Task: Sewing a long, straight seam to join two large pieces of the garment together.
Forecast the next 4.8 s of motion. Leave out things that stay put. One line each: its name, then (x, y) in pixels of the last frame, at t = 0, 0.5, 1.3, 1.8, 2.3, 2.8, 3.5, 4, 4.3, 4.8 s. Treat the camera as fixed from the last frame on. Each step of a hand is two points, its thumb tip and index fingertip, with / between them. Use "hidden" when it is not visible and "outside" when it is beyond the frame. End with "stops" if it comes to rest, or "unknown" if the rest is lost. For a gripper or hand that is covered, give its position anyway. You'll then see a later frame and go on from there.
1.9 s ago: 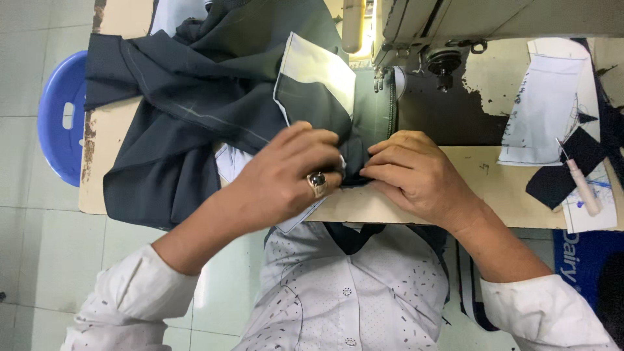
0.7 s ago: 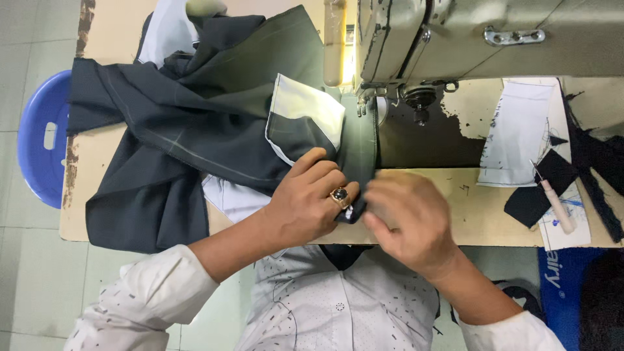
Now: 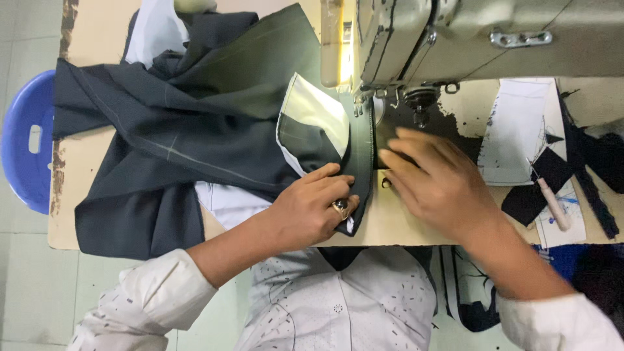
dark navy trousers with white pocket linings: (224, 132) (219, 135) (215, 121) (214, 115) (214, 106) (213, 108) (193, 114) (188, 112) (203, 111) (222, 149)
left hand: (356, 203)/(344, 209) (356, 203)/(350, 207) (353, 199)/(347, 207) (353, 184)/(349, 192) (351, 166)/(351, 173) (350, 159)/(348, 157) (338, 91)/(295, 96) (293, 85)/(283, 69) (268, 139)/(282, 115) (373, 268)/(351, 249)
right hand: (390, 173)/(385, 162) (373, 152)/(367, 155) (373, 158)/(364, 162) (378, 147)/(362, 145) (372, 153)/(363, 154) (382, 137)/(360, 134) (395, 146)/(381, 148) (371, 165)/(369, 142) (354, 160)/(362, 156) (363, 213)/(348, 192)

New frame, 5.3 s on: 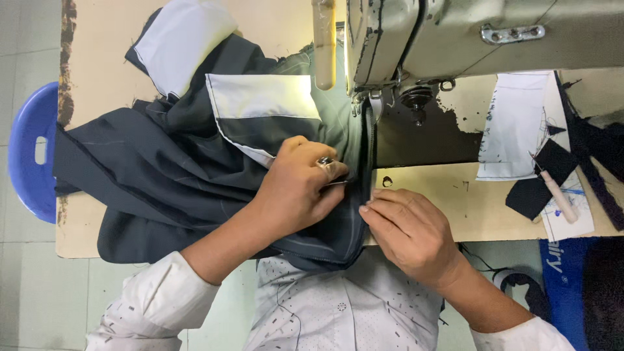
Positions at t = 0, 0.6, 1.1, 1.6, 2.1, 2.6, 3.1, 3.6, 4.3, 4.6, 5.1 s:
dark navy trousers with white pocket linings: (226, 151) (229, 147) (232, 147) (235, 147) (231, 146) (219, 149) (215, 144) (212, 138) (212, 131) (220, 137) (228, 139)
left hand: (350, 189)/(343, 178) (343, 181)/(356, 168) (362, 176)/(360, 182) (362, 176)/(361, 181) (356, 178)/(359, 178) (353, 189)/(359, 173) (352, 178)/(355, 169) (349, 157)/(346, 155) (348, 146)/(342, 140) (348, 211)/(335, 205) (350, 213)/(344, 210)
right hand: (367, 217)/(360, 215) (362, 222)/(358, 201) (358, 228)/(366, 226) (365, 228)/(368, 225) (363, 233)/(369, 218) (357, 224)/(364, 158) (358, 226)/(365, 157) (364, 203)/(366, 141) (374, 195)/(364, 127) (367, 206)/(385, 128) (359, 210)/(361, 197)

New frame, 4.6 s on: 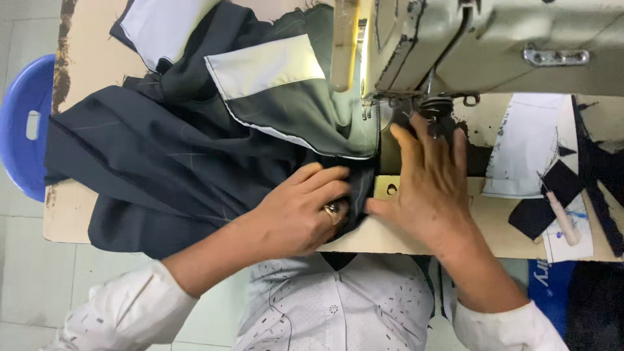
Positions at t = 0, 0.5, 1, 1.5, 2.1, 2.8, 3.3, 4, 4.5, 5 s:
dark navy trousers with white pocket linings: (224, 132) (233, 135) (232, 137) (236, 128) (233, 130) (236, 128) (238, 126) (226, 127) (223, 121) (224, 120)
left hand: (352, 221)/(338, 213) (353, 223)/(347, 219) (362, 234)/(350, 230) (330, 195)/(332, 192) (338, 189)/(335, 191) (351, 179)/(351, 173) (336, 191)/(362, 171) (340, 189)/(361, 168) (345, 180)/(360, 169) (341, 182)/(361, 168)
right hand: (369, 214)/(395, 137) (362, 218)/(365, 205) (365, 222)/(374, 195) (368, 225)/(371, 192) (370, 221)/(370, 192) (377, 218)/(370, 191) (372, 221)/(372, 185) stops

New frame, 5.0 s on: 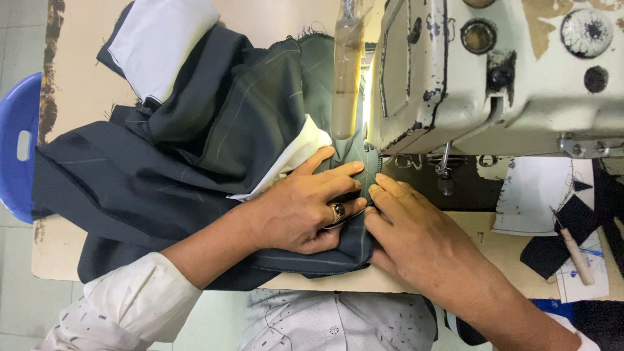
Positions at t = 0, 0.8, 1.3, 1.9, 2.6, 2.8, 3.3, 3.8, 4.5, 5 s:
dark navy trousers with white pocket linings: (216, 158) (217, 155) (216, 147) (211, 147) (207, 175) (211, 183) (227, 187) (238, 189) (254, 192) (249, 197)
left hand: (342, 224)/(364, 208) (347, 216)/(362, 202) (345, 199)/(365, 185) (348, 188)/(365, 171) (251, 278)/(243, 266) outside (296, 305)/(281, 285) outside outside/(359, 346) (353, 330)/(362, 322)
right hand: (373, 244)/(377, 226) (375, 238)/(378, 218) (369, 218)/(387, 211) (375, 208)/(376, 188) (373, 226)/(376, 200) (368, 233)/(370, 194) (369, 326)/(381, 331) (358, 315)/(358, 317) (369, 324)/(373, 344) (388, 305)/(377, 283)

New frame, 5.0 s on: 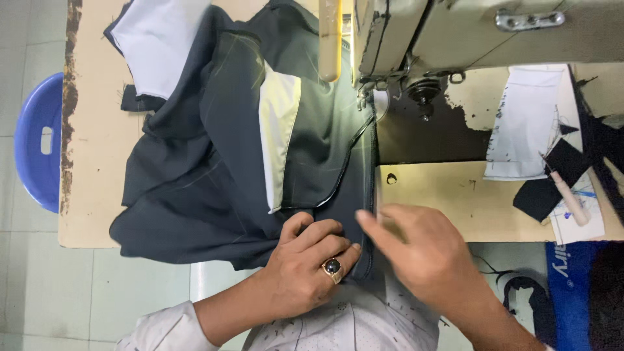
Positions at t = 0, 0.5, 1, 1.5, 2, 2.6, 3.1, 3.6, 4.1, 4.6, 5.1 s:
dark navy trousers with white pocket linings: (252, 141) (245, 138) (243, 132) (244, 138) (247, 126) (240, 116) (239, 105) (242, 110) (247, 150) (248, 153) (249, 175)
left hand: (350, 257)/(359, 252) (349, 142)/(341, 140) (288, 195)/(306, 177) (355, 133)/(354, 127) (347, 159)/(354, 143) (345, 145)/(355, 131) (346, 116)/(354, 101) (349, 100)/(327, 98) (278, 265)/(264, 258) (299, 283)/(294, 275) (254, 167)/(241, 123)
right hand: (382, 236)/(372, 217) (366, 224)/(370, 234) (380, 218)/(376, 236) (382, 222)/(375, 236) (369, 218)/(371, 232) (370, 201)/(369, 218) (373, 166)/(369, 184) (371, 168)/(360, 158) (360, 284)/(358, 268) (342, 272)/(357, 239) (335, 287)/(323, 254)

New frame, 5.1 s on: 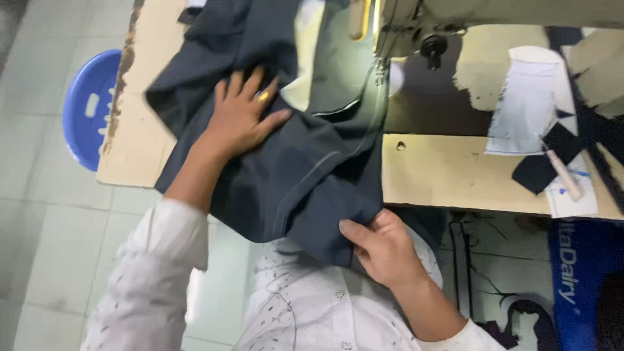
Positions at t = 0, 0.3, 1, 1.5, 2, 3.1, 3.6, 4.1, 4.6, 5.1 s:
dark navy trousers with white pocket linings: (283, 122) (271, 114) (277, 136) (285, 137) (286, 120) (283, 92) (284, 95) (277, 91) (275, 85) (274, 78)
left hand: (287, 117)/(280, 83) (276, 135)/(269, 124) (341, 267)/(331, 246) (354, 259)/(364, 253) (360, 240)/(370, 231) (348, 140)/(373, 111) (370, 131)/(370, 132) (364, 159)/(375, 146) (365, 150)/(373, 140) (367, 127)/(372, 109)
right hand: (346, 228)/(337, 204) (334, 234)/(338, 237) (359, 248)/(355, 242) (374, 250)/(364, 248) (376, 243)/(374, 266) (373, 206)/(376, 226) (382, 209)/(380, 224) (381, 208)/(380, 221) (389, 198)/(386, 212) (398, 168)/(388, 181)

